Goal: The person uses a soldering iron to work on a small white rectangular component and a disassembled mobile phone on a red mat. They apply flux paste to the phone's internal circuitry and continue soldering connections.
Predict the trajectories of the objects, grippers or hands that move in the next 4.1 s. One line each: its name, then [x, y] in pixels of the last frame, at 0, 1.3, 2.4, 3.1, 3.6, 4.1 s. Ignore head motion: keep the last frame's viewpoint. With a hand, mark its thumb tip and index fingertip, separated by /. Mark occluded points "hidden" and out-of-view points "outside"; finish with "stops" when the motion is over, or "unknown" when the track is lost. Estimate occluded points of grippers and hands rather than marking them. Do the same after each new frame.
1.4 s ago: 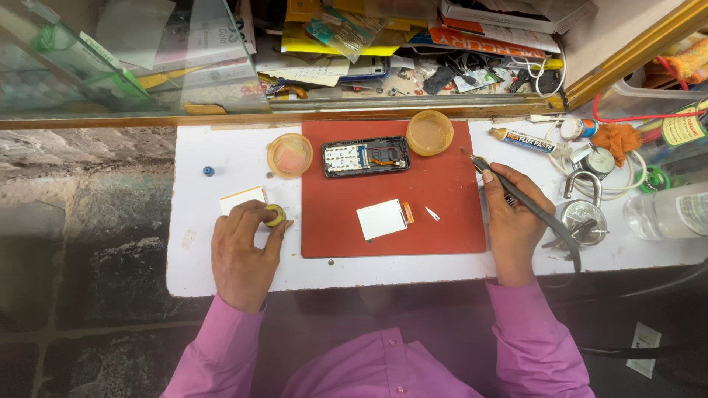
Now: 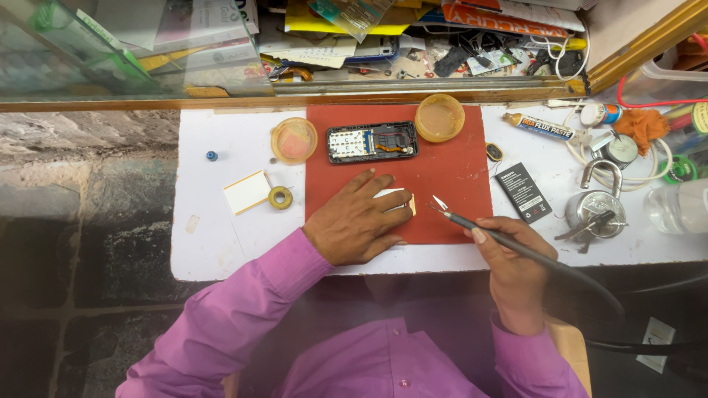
soldering iron: [494, 235] [481, 232] [479, 235] [478, 238] [480, 242] [480, 244]
right hand: [477, 232]/[482, 220] [456, 224]/[460, 212] [456, 230]/[460, 218] [455, 233]/[460, 223] [455, 236]/[461, 224] [457, 241]/[463, 229]

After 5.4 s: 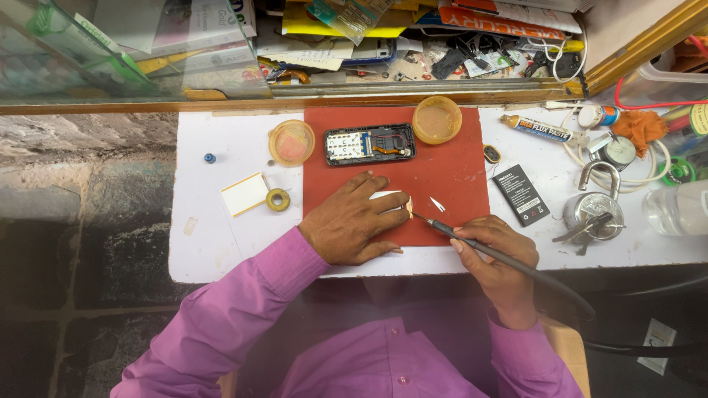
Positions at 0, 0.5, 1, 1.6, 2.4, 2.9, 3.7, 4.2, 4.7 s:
soldering iron: [479, 245] [490, 244] [516, 228] [528, 218] [578, 235] [569, 238] [565, 262] [548, 259] [538, 253]
left hand: [396, 251]/[404, 213] [397, 249]/[403, 211] [369, 232]/[367, 205] [329, 207]/[327, 199] [400, 281]/[393, 274] [307, 244]/[294, 266] outside [423, 387]/[436, 383] [359, 301]/[354, 277]
right hand: [454, 241]/[459, 229] [472, 240]/[475, 229] [522, 227]/[516, 218] [538, 216]/[528, 211] [577, 226]/[576, 223] [571, 230]/[566, 225] [562, 255]/[561, 249] [545, 253]/[546, 245] [537, 250]/[539, 240]

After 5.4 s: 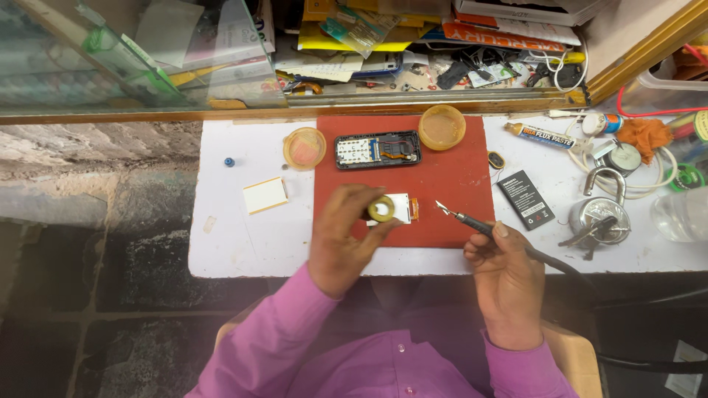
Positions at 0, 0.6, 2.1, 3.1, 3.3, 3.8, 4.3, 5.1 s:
small yellow solder wire spool: [381, 208] [416, 214] [364, 202] [313, 173] [303, 177] [294, 188] [255, 167] [257, 166]
left hand: [394, 223]/[382, 190] [429, 227]/[419, 196] [376, 214]/[363, 186] [324, 201]/[329, 186] [307, 193]/[311, 179] [297, 191]/[294, 171] [249, 158]/[247, 159] [396, 248]/[410, 212]
right hand: [503, 229]/[491, 226] [495, 223]/[484, 219] [501, 227]/[493, 221] [473, 228]/[475, 220] stops

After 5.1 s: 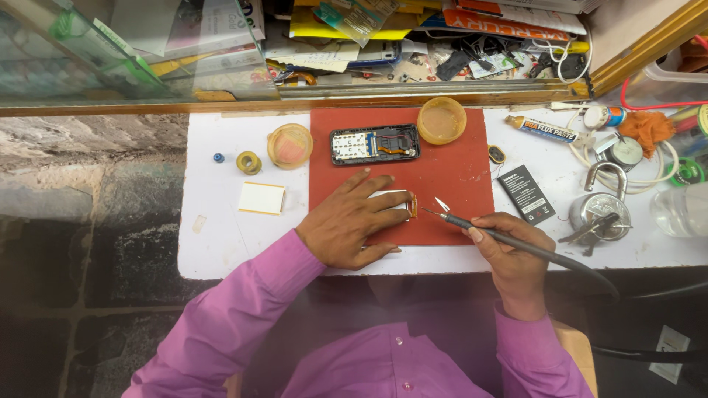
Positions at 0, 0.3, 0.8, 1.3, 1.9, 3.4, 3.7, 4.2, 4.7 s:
right hand: [473, 229]/[476, 218] [468, 229]/[472, 220] [461, 228]/[465, 218] [460, 228]/[464, 218] [460, 233]/[464, 223] [462, 238]/[464, 229] [462, 240]/[466, 231] [462, 228]/[465, 218] [459, 226]/[462, 215]

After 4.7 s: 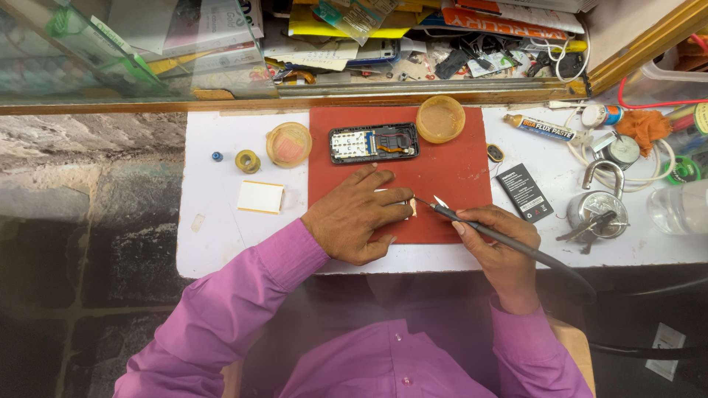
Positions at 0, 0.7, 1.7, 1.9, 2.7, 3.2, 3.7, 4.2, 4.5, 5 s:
soldering iron: [480, 229] [479, 234] [501, 236] [514, 228] [512, 230] [421, 261] [356, 220] [358, 222] [382, 213] [395, 210]
small pointed white sliver: [440, 201] [440, 201] [440, 201] [440, 201] [440, 201] [440, 201] [440, 201] [438, 201] [457, 189] [485, 171]
left hand: [386, 239]/[408, 210] [386, 239]/[407, 210] [384, 222]/[410, 203] [383, 214]/[408, 191] [392, 206]/[396, 196] [422, 261]/[435, 257] [361, 220]/[369, 231] [363, 216]/[371, 225] [390, 212]/[396, 206] [403, 209]/[395, 209]
right hand: [457, 223]/[460, 213] [458, 230]/[461, 220] [484, 234]/[488, 221] [505, 228]/[508, 217] [523, 230]/[516, 220] [413, 278]/[428, 246] [490, 221]/[496, 222] [445, 212]/[447, 201] [448, 202]/[450, 194] [494, 173]/[495, 171]

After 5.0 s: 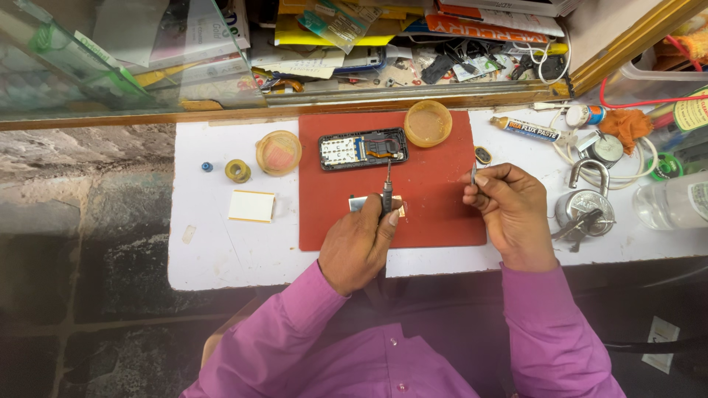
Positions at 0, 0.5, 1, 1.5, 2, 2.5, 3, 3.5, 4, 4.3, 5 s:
small pointed white sliver: [473, 175] [464, 141] [462, 139] [471, 149] [463, 142] [460, 142] [458, 141] [434, 172] [406, 206] [406, 206] [406, 214]
right hand: [481, 176]/[483, 174] [474, 143]/[470, 137] [469, 141]/[466, 135] [477, 148]/[475, 141] [470, 142]/[475, 140] [466, 143]/[470, 140] [463, 141]/[467, 138] [472, 167]/[472, 163] [417, 209]/[416, 201] [415, 209]/[415, 202] [419, 222]/[415, 213]

